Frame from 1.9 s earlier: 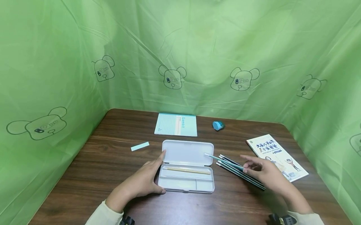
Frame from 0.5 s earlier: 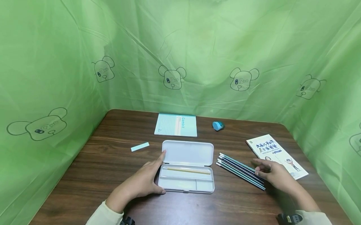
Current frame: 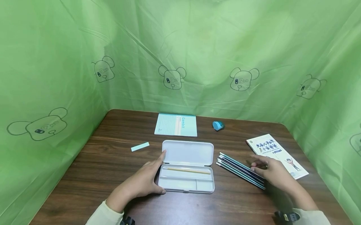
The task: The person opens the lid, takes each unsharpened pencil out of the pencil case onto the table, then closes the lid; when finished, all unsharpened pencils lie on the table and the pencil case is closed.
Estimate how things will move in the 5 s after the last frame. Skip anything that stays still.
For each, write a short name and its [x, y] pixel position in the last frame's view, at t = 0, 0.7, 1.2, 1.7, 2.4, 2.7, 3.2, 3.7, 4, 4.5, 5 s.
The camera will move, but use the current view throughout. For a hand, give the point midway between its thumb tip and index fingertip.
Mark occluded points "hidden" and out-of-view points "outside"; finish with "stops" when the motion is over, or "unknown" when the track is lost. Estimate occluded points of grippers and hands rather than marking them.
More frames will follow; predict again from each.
yellow pencil: [188, 171] [188, 171] [187, 172] [187, 172] [199, 163] [226, 160] [243, 160] [243, 162] stops
right hand: [250, 164] [200, 167] [196, 170] [194, 170] [211, 161] [236, 160] [255, 161] [255, 163] [254, 164] [253, 164] [228, 161]

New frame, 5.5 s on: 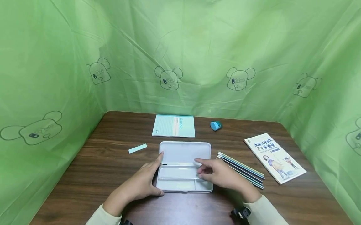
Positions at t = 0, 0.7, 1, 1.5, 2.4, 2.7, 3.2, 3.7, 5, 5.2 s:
light blue pencil: [185, 178] [185, 178] [185, 178] [186, 178] [226, 164] [239, 166] [240, 167] [240, 168] hidden hidden
right hand: [196, 169] [191, 174] [190, 173] [190, 172] [234, 162] [248, 162] [248, 166] [247, 167] [208, 148] [208, 147]

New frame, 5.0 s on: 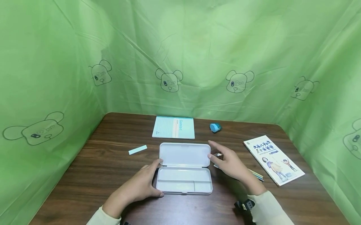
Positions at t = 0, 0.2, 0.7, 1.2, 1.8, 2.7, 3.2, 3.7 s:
white pencil case: [184, 172] [184, 172] [185, 176] [184, 178] [184, 179] [184, 180] [184, 180] hidden
left hand: [162, 179] [161, 182] [161, 179] [163, 177] [174, 170] unknown
right hand: [208, 149] [207, 148] [206, 151] [194, 164] [189, 166] [186, 170] unknown

